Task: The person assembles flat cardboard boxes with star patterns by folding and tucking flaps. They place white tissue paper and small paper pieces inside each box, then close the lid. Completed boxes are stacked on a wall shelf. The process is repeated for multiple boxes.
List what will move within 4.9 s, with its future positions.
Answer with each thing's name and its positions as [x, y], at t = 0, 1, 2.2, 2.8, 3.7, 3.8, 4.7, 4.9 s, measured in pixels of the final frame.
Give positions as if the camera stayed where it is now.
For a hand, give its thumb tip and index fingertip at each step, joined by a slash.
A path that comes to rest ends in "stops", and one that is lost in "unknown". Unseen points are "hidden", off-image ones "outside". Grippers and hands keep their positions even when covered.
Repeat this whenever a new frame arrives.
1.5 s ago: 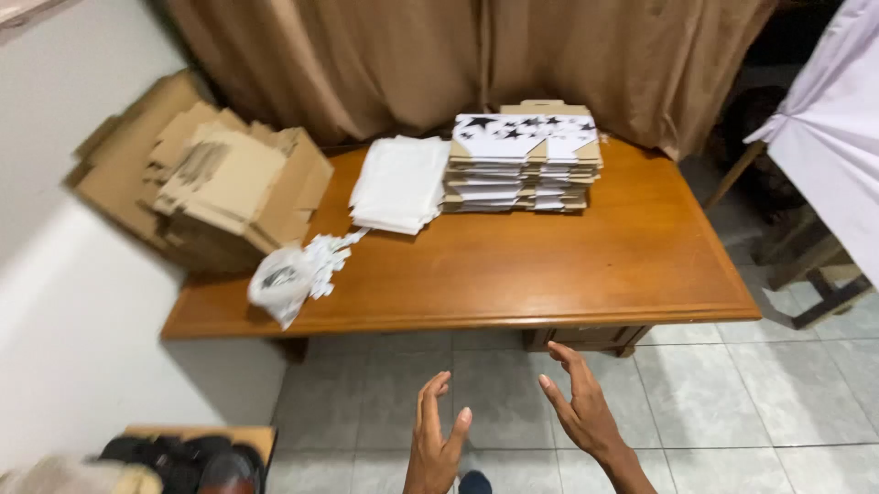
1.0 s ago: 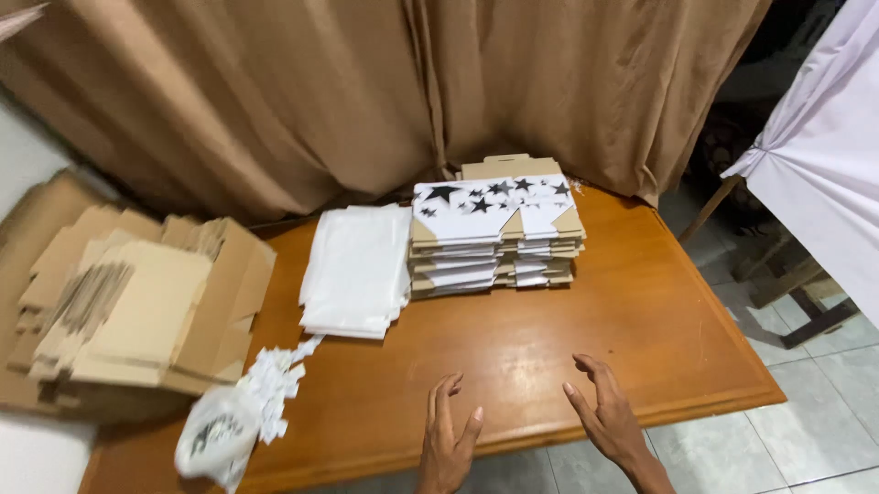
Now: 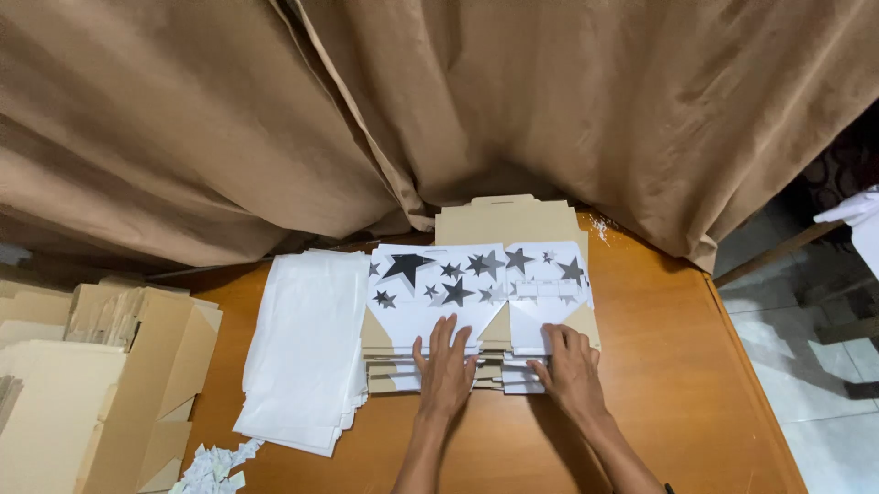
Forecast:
star-patterned cardboard box: [481, 292] [474, 284] [455, 483] outside outside outside outside outside
left hand: [472, 355]/[467, 327] [480, 378]/[466, 367] outside outside outside outside outside outside
right hand: [532, 362]/[547, 327] [559, 348]/[560, 338] outside/[584, 493] outside outside outside outside/[458, 487] outside/[461, 488]

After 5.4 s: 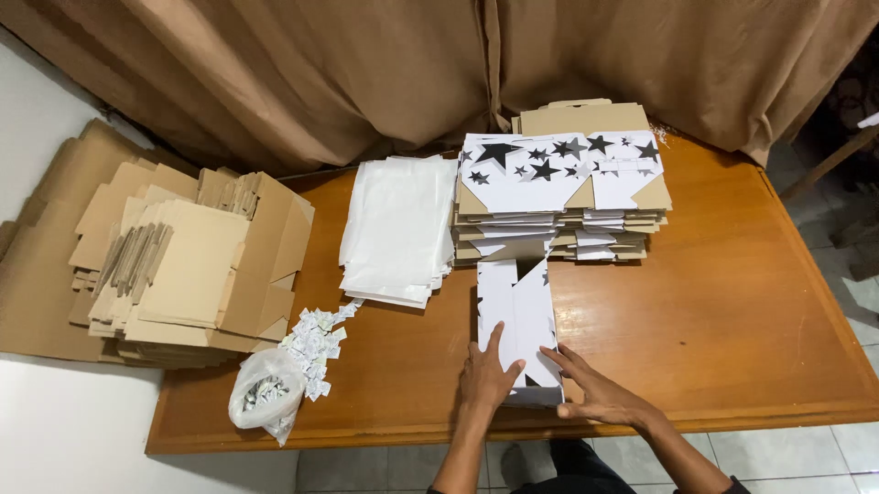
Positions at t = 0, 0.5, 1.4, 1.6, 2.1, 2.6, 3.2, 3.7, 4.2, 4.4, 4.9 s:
star-patterned cardboard box: [518, 327] [552, 336] [561, 356] [562, 354] [564, 356] [563, 356] [562, 359] stops
left hand: [525, 366]/[500, 323] [563, 389]/[534, 341] [493, 343]/[473, 321] [547, 355]/[544, 335] [590, 393]/[587, 361] [590, 392]/[582, 362] [547, 343]/[541, 335] [509, 348]/[498, 325] [532, 362]/[503, 326] stops
right hand: [553, 413]/[544, 351] [601, 337]/[608, 334] [605, 330]/[608, 327] [607, 328]/[613, 320] [603, 350]/[620, 321] [602, 349]/[622, 324] [596, 360]/[609, 332] [591, 363]/[606, 332] [530, 341]/[540, 315] [515, 334]/[527, 306] [512, 343]/[520, 305]

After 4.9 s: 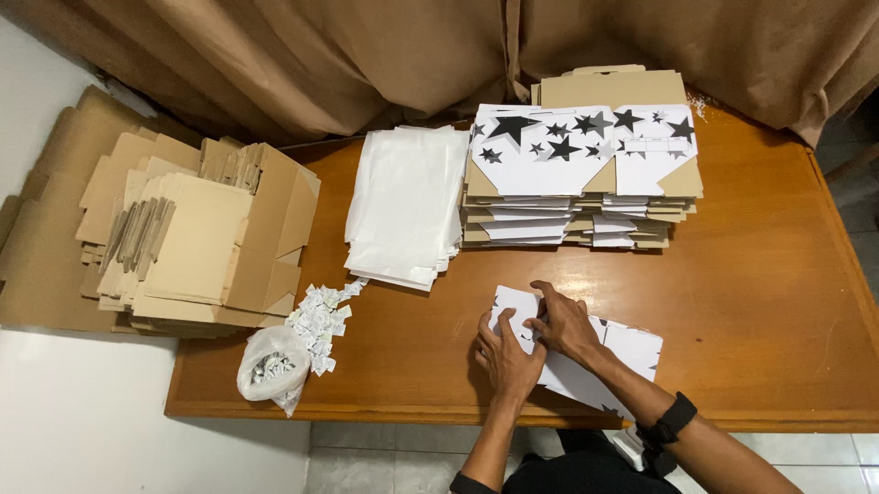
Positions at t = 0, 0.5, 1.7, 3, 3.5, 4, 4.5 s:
star-patterned cardboard box: [574, 350] [579, 350] [567, 337] [566, 292] [566, 297] [566, 302] [564, 322]
left hand: [540, 342]/[511, 310] [543, 346]/[504, 310] [517, 315]/[501, 305] [518, 349]/[491, 313] [518, 343]/[502, 325] [519, 348]/[505, 334] [485, 359]/[450, 344]
right hand: [525, 324]/[535, 284] [529, 325]/[540, 295] [661, 327]/[657, 338] [633, 360]/[656, 310] [629, 348]/[656, 305] [629, 353]/[656, 311] [607, 349]/[621, 298]

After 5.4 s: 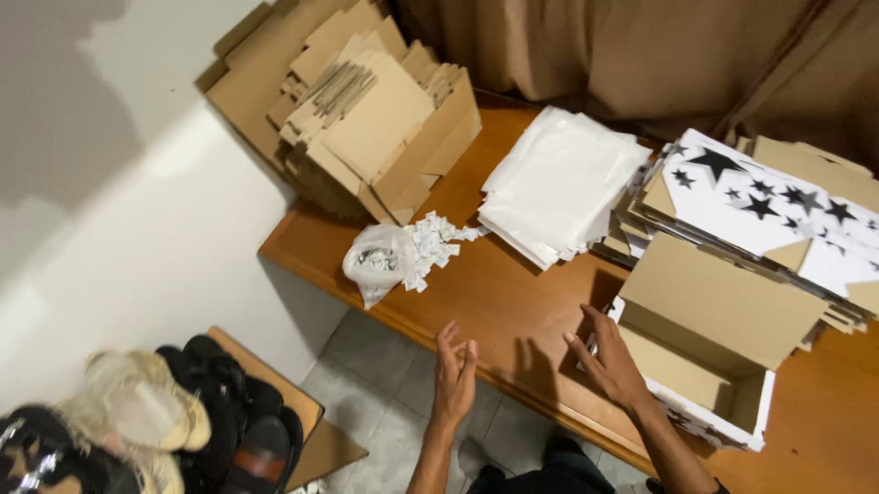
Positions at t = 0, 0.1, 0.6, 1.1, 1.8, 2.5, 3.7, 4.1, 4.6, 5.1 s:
white tissue paper sheet: [563, 185] [563, 185] [563, 185] [563, 185] [563, 185] [570, 163] [642, 258] [724, 317] [740, 335] [719, 336]
left hand: [472, 343]/[454, 323] [467, 338]/[452, 318] [491, 260]/[481, 247] [537, 196]/[537, 190] [531, 199]/[538, 191] [531, 204]/[540, 199] [611, 228]/[626, 226] [718, 275]/[746, 282] [695, 281]/[704, 286] [645, 284]/[637, 281]
right hand: [572, 339]/[587, 307] [564, 334]/[582, 303] [545, 264]/[568, 242] [560, 218]/[569, 201] [551, 223]/[562, 202] [547, 229]/[573, 210] [736, 306]/[739, 283] [786, 365]/[768, 331] [827, 366]/[825, 344] [804, 375]/[867, 376]

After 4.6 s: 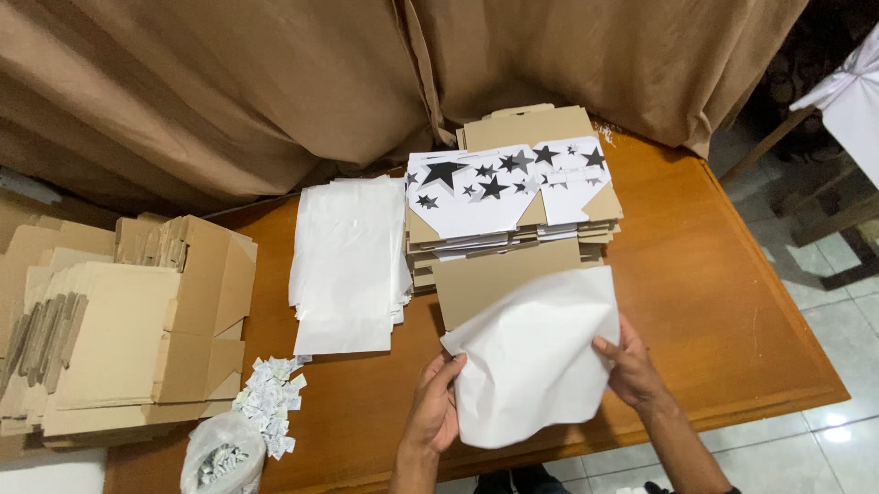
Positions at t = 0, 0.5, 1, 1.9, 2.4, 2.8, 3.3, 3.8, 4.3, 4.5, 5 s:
white tissue paper sheet: [530, 357] [530, 353] [529, 339] [525, 348] [519, 361] [515, 369] [516, 371] [521, 364] stops
left hand: [458, 356]/[472, 347] [446, 355]/[441, 353] [442, 355]/[441, 355] [480, 358]/[479, 345] [477, 372]/[481, 338] [479, 379]/[486, 338] [477, 386]/[490, 342] [507, 370]/[497, 353] [387, 430]/[378, 416] [345, 453]/[337, 443] [288, 435]/[283, 432]
right hand: [595, 342]/[594, 309] [595, 347]/[635, 310] [608, 335]/[636, 300] [574, 358]/[548, 334] [551, 350]/[528, 321] [544, 356]/[524, 330] [555, 364]/[533, 335] [535, 373]/[529, 343] [426, 420]/[422, 389] [364, 453]/[361, 421] [286, 433]/[283, 413]

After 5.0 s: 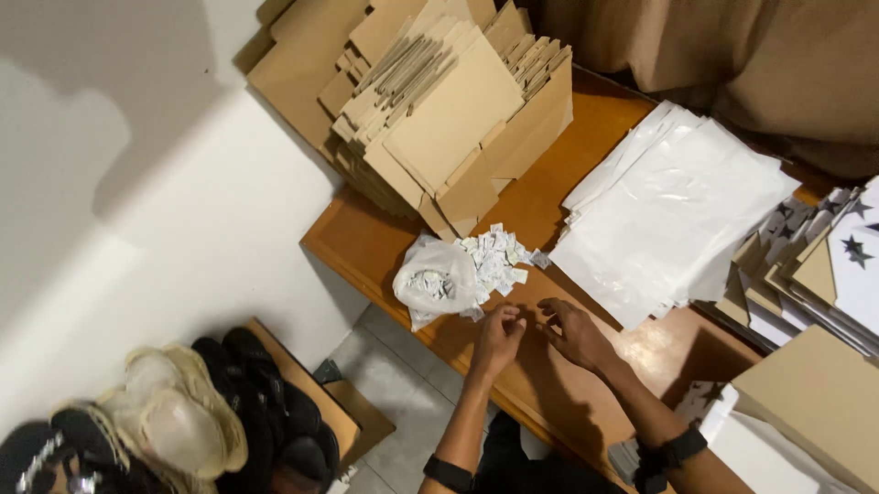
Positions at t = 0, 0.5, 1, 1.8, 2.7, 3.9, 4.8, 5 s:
star-patterned cardboard box: [797, 425] [797, 425] [797, 425] [797, 425] [797, 425] [838, 476] [788, 449] [788, 449]
small white paper packet: hidden [515, 283] [520, 287] [570, 317] hidden hidden hidden hidden
left hand: [525, 323]/[517, 313] [512, 305]/[502, 292] [520, 301]/[507, 288] [571, 317]/[567, 316] [841, 463]/[831, 446] [852, 446]/[827, 429] outside outside
right hand: [539, 328]/[542, 306] [519, 295]/[515, 268] [525, 290]/[525, 278] [583, 322]/[582, 315] outside outside outside outside

